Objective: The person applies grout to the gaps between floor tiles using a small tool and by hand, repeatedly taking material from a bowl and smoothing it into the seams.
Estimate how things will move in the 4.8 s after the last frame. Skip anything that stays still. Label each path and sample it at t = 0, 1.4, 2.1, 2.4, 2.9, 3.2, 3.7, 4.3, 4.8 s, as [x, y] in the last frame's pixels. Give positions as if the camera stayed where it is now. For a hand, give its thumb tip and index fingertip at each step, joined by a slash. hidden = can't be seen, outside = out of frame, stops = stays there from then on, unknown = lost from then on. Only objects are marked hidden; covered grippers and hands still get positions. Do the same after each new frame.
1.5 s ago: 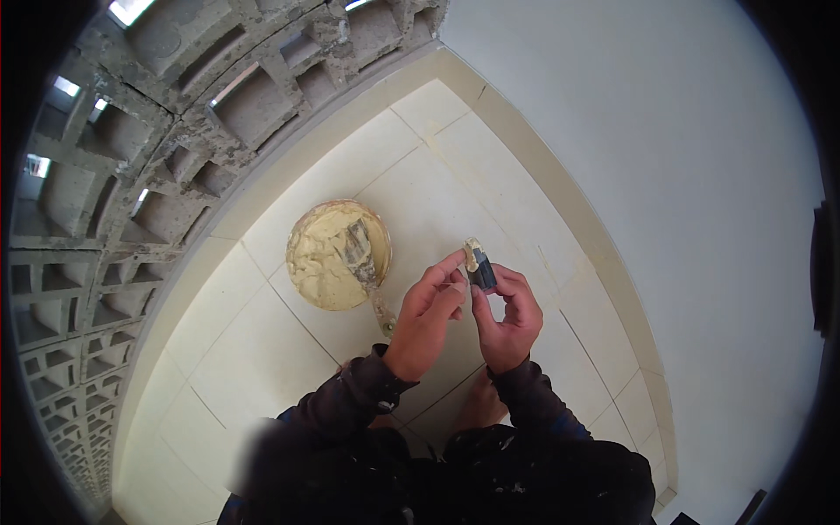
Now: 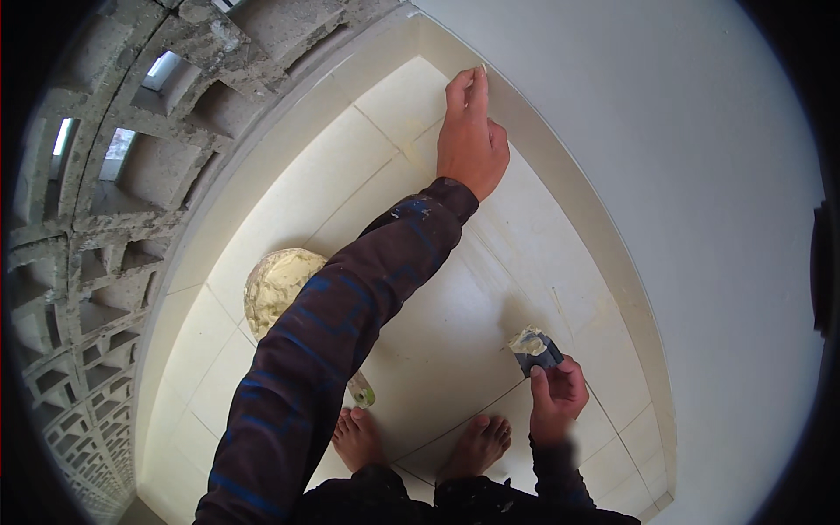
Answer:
small dark rubber grout spreader: [537, 353] [543, 351] [536, 348] [507, 335] [313, 348] [361, 367] [445, 371] [485, 370] [524, 366]
left hand: [485, 122]/[482, 72] [491, 144]/[466, 109] [493, 182]/[495, 147] [281, 247]/[292, 213] [286, 377]/[276, 347] [284, 373]/[284, 341] [278, 365]/[285, 352] [422, 185]/[426, 155] [473, 143]/[469, 113]
right hand: [536, 370]/[550, 361] [541, 369]/[553, 360] [539, 364]/[549, 358] [515, 349]/[519, 334] [321, 364]/[317, 335] [369, 383]/[364, 355] [451, 388]/[451, 364] [491, 385]/[494, 364] [528, 380]/[532, 361]

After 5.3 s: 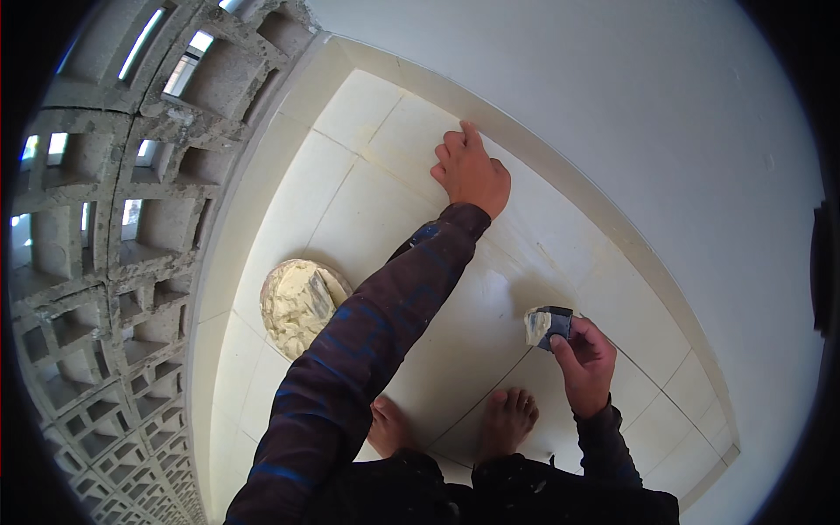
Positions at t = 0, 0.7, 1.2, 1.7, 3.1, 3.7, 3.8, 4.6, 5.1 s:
small dark rubber grout spreader: [550, 327] [573, 347] [613, 413] [589, 414] [616, 406] [614, 407] [614, 406] [669, 376] [404, 108]
left hand: [487, 164]/[464, 126] [423, 127]/[414, 99] [512, 177]/[496, 141] [546, 224]/[538, 185] [477, 153]/[458, 127] [604, 270]/[599, 232] [611, 281]/[610, 243] [611, 333]/[626, 307] [437, 448]/[452, 427]
right hand: [555, 341]/[558, 322] [578, 360]/[583, 339] [610, 427]/[621, 412] [595, 421]/[601, 408] [618, 414]/[623, 401] [617, 415]/[622, 403] [618, 414]/[622, 403] [667, 386]/[673, 371] [422, 99]/[410, 98]

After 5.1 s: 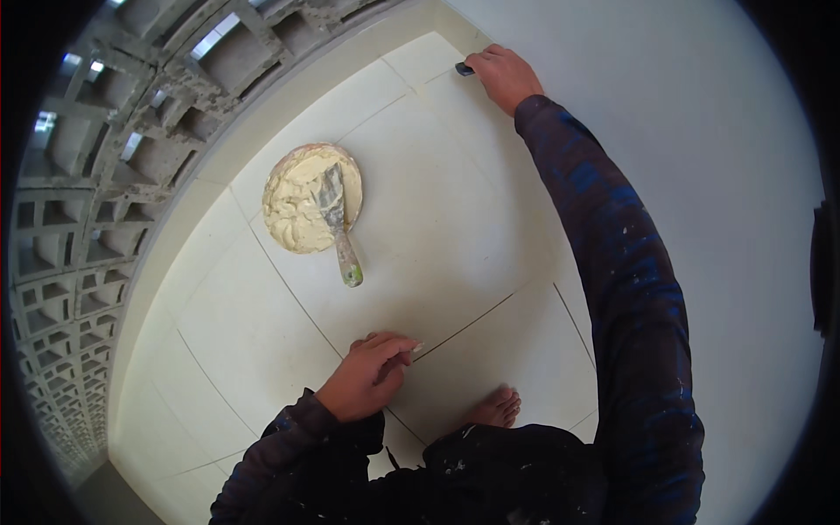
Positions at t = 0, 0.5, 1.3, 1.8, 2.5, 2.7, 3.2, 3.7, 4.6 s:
small dark rubber grout spreader: [466, 68] [482, 96] [569, 224] [559, 297] [427, 90] [462, 132] [559, 298] [412, 101] [557, 286]
left hand: [394, 367]/[417, 346] [368, 367]/[384, 341] [373, 369]/[393, 344] [363, 361]/[380, 338] [361, 365]/[376, 339] [373, 359]/[390, 336] [374, 364]/[393, 342] [362, 366]/[383, 342] [422, 359]/[442, 341]
right hand: [483, 67]/[474, 63] [501, 92]/[492, 88] [581, 233]/[574, 216] [577, 294]/[559, 285] [448, 84]/[426, 85] [488, 129]/[463, 126] [576, 295]/[559, 285] [423, 94]/[413, 95] [557, 307]/[556, 285]

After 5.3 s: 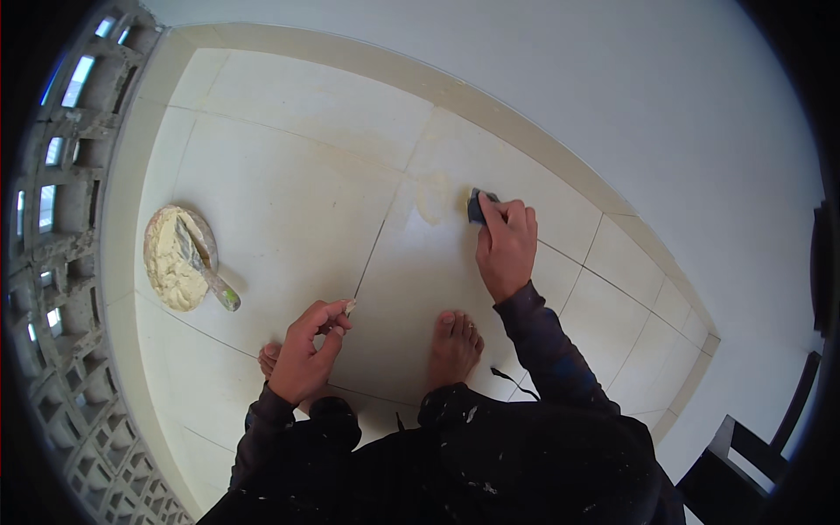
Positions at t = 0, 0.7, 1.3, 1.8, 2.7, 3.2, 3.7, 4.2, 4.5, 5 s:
small dark rubber grout spreader: [482, 206] [506, 221] [522, 251] [506, 257] [433, 197] [471, 259] [516, 276] [536, 237] [489, 239] [471, 204]
left hand: [339, 332]/[352, 306] [401, 236]/[411, 194] [416, 214]/[435, 182] [355, 270]/[357, 236] [366, 358]/[393, 335] [330, 360]/[351, 325] [374, 331]/[397, 303] [360, 344]/[376, 300] [359, 343]/[381, 310] [352, 360]/[379, 332]
right hand: [492, 227]/[484, 199] [503, 234]/[510, 218] [518, 262]/[525, 250] [507, 267]/[507, 250] [462, 204]/[444, 182] [490, 275]/[470, 260] [532, 287]/[521, 266] [530, 250]/[534, 234] [491, 261]/[490, 234] [473, 221]/[479, 218]

